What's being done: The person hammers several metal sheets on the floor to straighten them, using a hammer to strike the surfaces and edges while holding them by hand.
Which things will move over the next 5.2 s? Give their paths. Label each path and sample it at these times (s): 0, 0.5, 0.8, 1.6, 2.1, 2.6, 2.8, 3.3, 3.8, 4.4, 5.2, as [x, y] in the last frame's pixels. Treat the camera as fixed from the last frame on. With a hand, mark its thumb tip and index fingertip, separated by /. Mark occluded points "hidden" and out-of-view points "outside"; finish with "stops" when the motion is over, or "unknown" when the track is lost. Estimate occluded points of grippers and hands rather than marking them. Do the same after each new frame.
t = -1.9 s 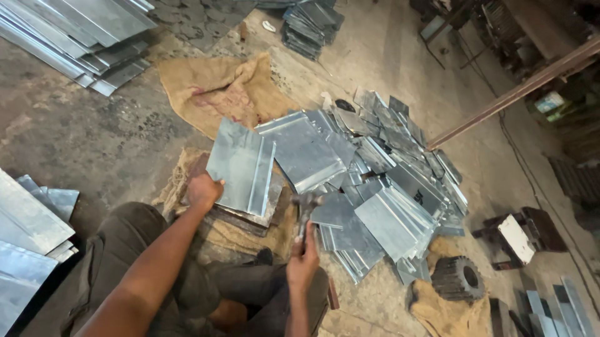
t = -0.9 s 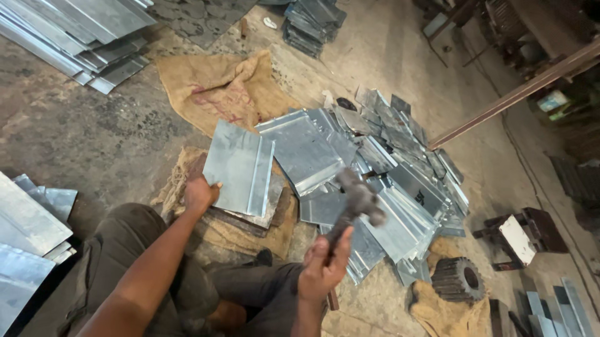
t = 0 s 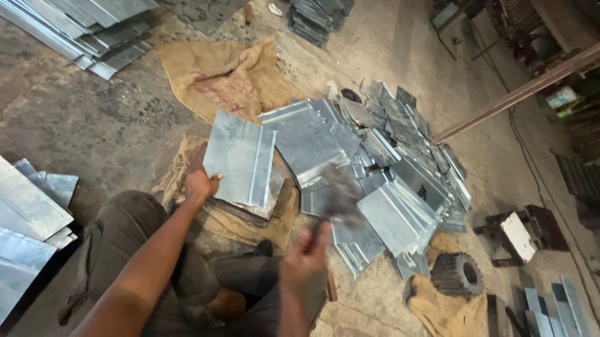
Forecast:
ribbed rectangular metal sheet: [239, 159] [238, 170] [238, 168] [235, 176] [235, 180] [234, 181] [235, 183] [233, 185] [232, 193] [232, 197] [234, 202]
ball-peen hammer: [331, 211] [338, 200] [289, 205] [274, 217] [357, 211] [345, 197] [372, 216] [328, 192] [282, 210] [275, 204] [286, 204]
left hand: [220, 176]/[203, 154] [220, 185]/[200, 179] [219, 185]/[203, 181] [216, 194]/[199, 193] [214, 198]/[197, 196] [214, 199]/[199, 196] [213, 201]/[196, 197] [214, 203]/[197, 200] [211, 211]/[194, 205] [211, 215]/[190, 213] [213, 221]/[198, 216]
right hand: [307, 235]/[330, 223] [316, 230]/[338, 212] [280, 226]/[291, 212] [270, 235]/[282, 218] [322, 227]/[346, 218] [325, 219]/[350, 205] [338, 222]/[347, 222] [311, 216]/[333, 204] [275, 222]/[288, 208] [279, 221]/[292, 205] [282, 214]/[296, 199]

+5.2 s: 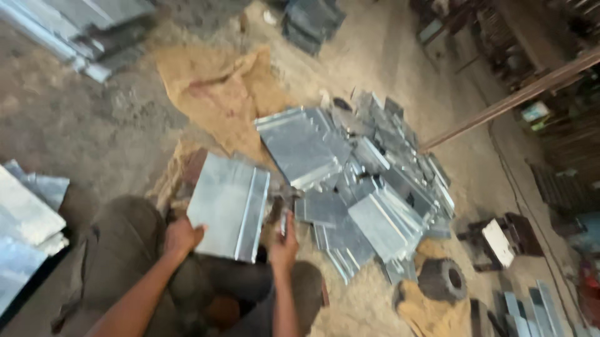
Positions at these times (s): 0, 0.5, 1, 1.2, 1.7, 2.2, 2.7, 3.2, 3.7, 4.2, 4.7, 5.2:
ribbed rectangular metal sheet: [228, 208] [226, 210] [224, 216] [223, 215] [224, 217] [226, 217] [226, 221] [226, 218] [229, 207] [225, 213] [224, 194] [226, 232]
ball-peen hammer: [284, 213] [320, 214] [365, 201] [319, 203] [346, 190] [293, 192] [277, 212] [278, 190] stops
left hand: [206, 227]/[191, 221] [201, 231]/[182, 225] [200, 235]/[180, 231] [198, 235]/[178, 232] [199, 236]/[178, 231] [200, 235]/[181, 231] [203, 238]/[184, 231] [205, 237]/[185, 232] [208, 228]/[189, 223] [205, 235]/[184, 233] [206, 217]/[189, 212] [209, 247]/[193, 235]
right hand: [278, 223]/[292, 208] [294, 223]/[315, 217] [332, 221]/[364, 213] [300, 212]/[312, 202] [319, 211]/[345, 204] [285, 211]/[298, 197] [271, 213]/[278, 201] [289, 246]/[294, 238] outside/[281, 333] outside outside [274, 300]/[291, 288]

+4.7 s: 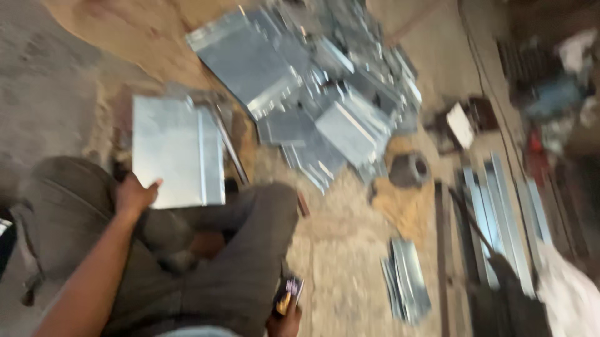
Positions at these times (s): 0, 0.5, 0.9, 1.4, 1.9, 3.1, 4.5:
ribbed rectangular metal sheet: [177, 153] [189, 194] [169, 190] [177, 190] [184, 193] [184, 180] [183, 182]
ball-peen hammer: [224, 133] [224, 133] [224, 133] [223, 167] [271, 151] [279, 118] [232, 169]
left hand: [163, 182]/[142, 180] [173, 214]/[152, 205] [145, 190]/[139, 188] [161, 189]/[142, 196] [166, 196]/[148, 198] [163, 183]/[142, 188] [161, 185]/[143, 186]
right hand: [267, 302]/[293, 279] [254, 250]/[270, 235] [279, 215]/[287, 205] [229, 190]/[234, 190] [262, 181]/[262, 176] [273, 165]/[272, 149] [231, 181]/[231, 184]

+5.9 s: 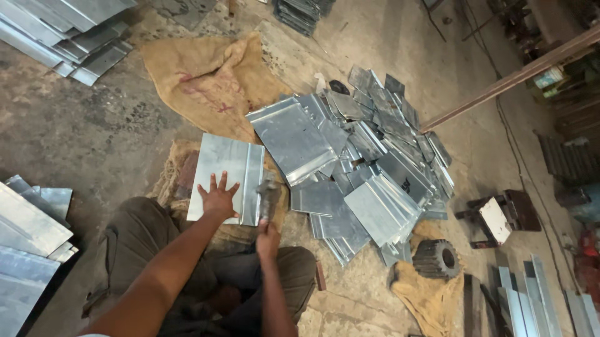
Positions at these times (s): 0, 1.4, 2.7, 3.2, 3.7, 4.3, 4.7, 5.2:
ribbed rectangular metal sheet: [227, 180] [230, 172] [230, 170] [227, 165] [227, 166] [231, 169] [233, 170] [223, 186]
ball-peen hammer: [266, 208] [267, 215] [268, 228] [264, 224] [262, 226] [270, 216] [273, 241] [283, 208]
left hand: [238, 218]/[239, 182] [237, 208]/[241, 175] [237, 203]/[241, 172] [236, 198]/[239, 169] [236, 203]/[240, 172] [237, 205]/[240, 179] [223, 195]/[185, 163] [210, 214]/[181, 194]
right hand: [266, 216]/[265, 220] [266, 232]/[265, 234] [260, 250]/[264, 245] [260, 245]/[262, 242] [259, 249]/[263, 244] [265, 236]/[272, 229] [270, 256]/[269, 252] [273, 233]/[286, 219]

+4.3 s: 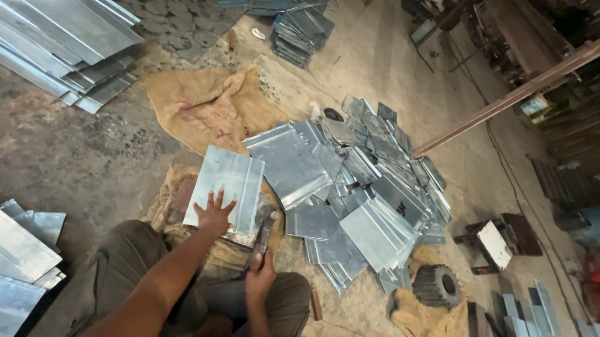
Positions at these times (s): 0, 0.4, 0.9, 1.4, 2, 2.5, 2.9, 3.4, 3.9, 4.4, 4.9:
ribbed rectangular metal sheet: [226, 190] [227, 191] [217, 207] [219, 200] [222, 199] [222, 194] [214, 186] [219, 184] [219, 185] [214, 230] [213, 248]
ball-peen hammer: [263, 236] [267, 260] [276, 226] [276, 221] [265, 224] [263, 223] [262, 219] [275, 232] [269, 243] [296, 222] [264, 228]
left hand: [231, 226]/[234, 199] [218, 216]/[181, 185] [204, 235]/[175, 215] [206, 223]/[175, 200] [210, 223]/[181, 203] [211, 218]/[181, 198] [202, 210]/[171, 190] [210, 208]/[183, 195] [209, 208]/[183, 196] [203, 258]/[173, 235] [198, 279]/[165, 254]
right hand: [259, 255]/[266, 248] [264, 276]/[263, 273] [267, 252]/[279, 238] [269, 248]/[280, 233] [259, 247]/[269, 232] [258, 246]/[268, 232] [257, 249]/[267, 234] [264, 260]/[275, 246] [262, 266]/[272, 253] [279, 249]/[297, 238] [260, 243]/[269, 236]

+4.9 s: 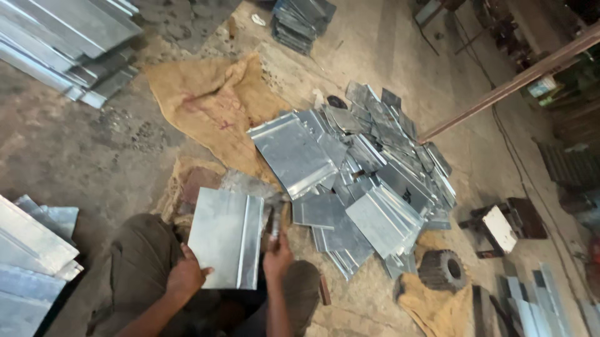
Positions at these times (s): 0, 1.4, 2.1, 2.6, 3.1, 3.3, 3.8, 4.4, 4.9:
ribbed rectangular metal sheet: [226, 239] [224, 221] [228, 215] [230, 215] [256, 213] [242, 218] [240, 216] [220, 228] [219, 242]
ball-peen hammer: [276, 219] [278, 213] [268, 231] [288, 267] [268, 271] [265, 278] [266, 269] [289, 250] [278, 211]
left hand: [212, 268]/[180, 244] [213, 248]/[182, 230] [217, 241]/[189, 226] [211, 203]/[197, 199] [226, 208]/[234, 201] [205, 215]/[211, 213] [226, 237]/[218, 237] [204, 248]/[186, 239] [201, 261]/[183, 262]
right hand: [272, 233]/[280, 227] [270, 233]/[280, 221] [266, 250]/[267, 246] [282, 266]/[280, 269] [266, 257]/[268, 265] [264, 255]/[264, 260] [274, 249]/[271, 253] [284, 240]/[289, 238] [275, 219]/[269, 228]

